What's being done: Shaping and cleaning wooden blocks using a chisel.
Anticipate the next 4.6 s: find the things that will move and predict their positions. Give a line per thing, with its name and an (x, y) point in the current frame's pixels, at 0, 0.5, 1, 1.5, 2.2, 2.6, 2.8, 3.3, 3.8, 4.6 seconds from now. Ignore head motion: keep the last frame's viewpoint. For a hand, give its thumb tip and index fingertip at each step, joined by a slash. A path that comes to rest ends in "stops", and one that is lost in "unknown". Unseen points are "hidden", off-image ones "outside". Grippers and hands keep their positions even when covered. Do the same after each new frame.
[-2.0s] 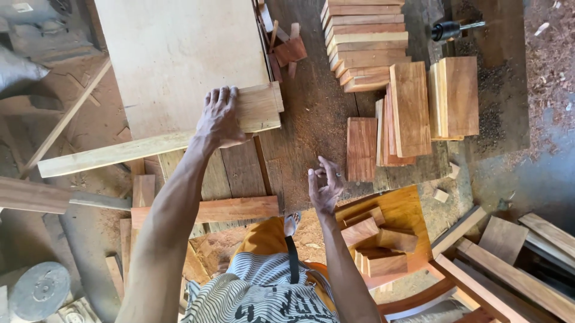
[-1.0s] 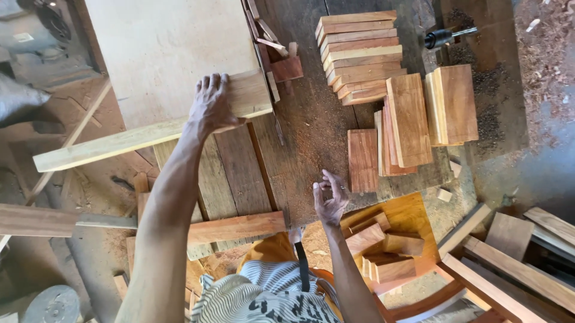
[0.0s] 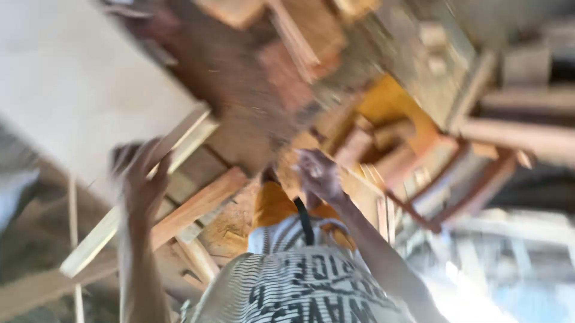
light tan wooden block: (175, 141) (329, 188) (365, 152) (363, 130) (331, 105) stops
reddish-brown wooden block: (285, 76) (285, 76) (285, 76) (285, 76) (288, 65) (254, 57) (163, 34) (159, 34) (155, 25) (151, 24)
left hand: (172, 154)/(167, 144) (325, 204)/(322, 186) (321, 238)/(314, 223) (324, 187)/(312, 174) (278, 105)/(276, 89) (263, 114)/(257, 91) (190, 88)/(175, 67) (177, 62)/(160, 41) (167, 52)/(143, 35) (164, 50)/(142, 33)
right hand: (297, 170)/(299, 152) (338, 199)/(341, 194) (351, 153)/(383, 158) (353, 129)/(384, 139) (329, 119)/(321, 120) (288, 55)/(279, 50) (278, 64)/(278, 59) (253, 65)/(254, 62) (203, 39)/(204, 41) (199, 38)/(199, 39)

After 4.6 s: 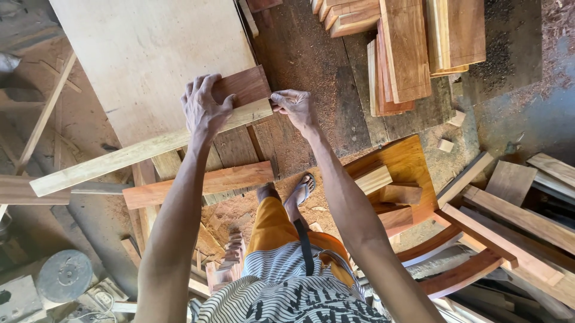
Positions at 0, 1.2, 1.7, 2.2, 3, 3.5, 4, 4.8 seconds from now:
plywood saw sled with pale fence: (157, 61) (155, 54) (168, 60) (164, 57) (159, 39) (173, 65) (186, 81) (186, 81)
reddish-brown wooden block: (238, 90) (237, 87) (240, 85) (236, 82) (233, 67) (248, 96) (248, 110) (250, 118)
left hand: (234, 100)/(218, 77) (250, 131)/(219, 72) (245, 124)/(226, 72) (242, 122)/(223, 69) (241, 110)/(219, 55) (254, 133)/(234, 81) (247, 111)/(245, 111) (251, 124)/(239, 103)
right hand: (275, 96)/(273, 95) (299, 102)/(295, 100) (329, 140)/(334, 134) (331, 146)/(337, 141) (336, 159)/(344, 152) (336, 153)/(345, 147) (339, 150)/(348, 144) (336, 144)/(345, 139)

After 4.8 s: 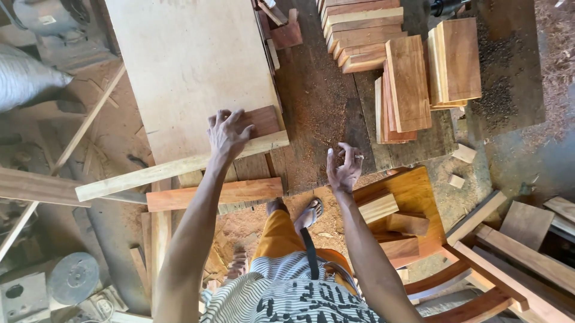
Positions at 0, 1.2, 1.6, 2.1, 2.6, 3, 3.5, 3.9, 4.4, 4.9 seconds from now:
reddish-brown wooden block: (252, 124) (260, 121) (258, 120) (258, 120) (255, 112) (254, 111) (253, 108) (256, 109) stops
left hand: (252, 130)/(242, 111) (269, 156)/(245, 109) (267, 154)/(242, 108) (267, 155)/(243, 106) (261, 148)/(242, 101) (262, 146)/(243, 100) (261, 145)/(242, 98) (263, 147)/(243, 101) (265, 145)/(246, 96) (265, 147)/(247, 97)
right hand: (331, 149)/(339, 145) (331, 147)/(339, 143) (330, 147)/(338, 142) (331, 146)/(339, 141) (331, 158)/(339, 153) (332, 163)/(340, 158) (332, 162)/(341, 157) (332, 154)/(341, 148) (302, 125)/(306, 114) (293, 123)/(294, 110)

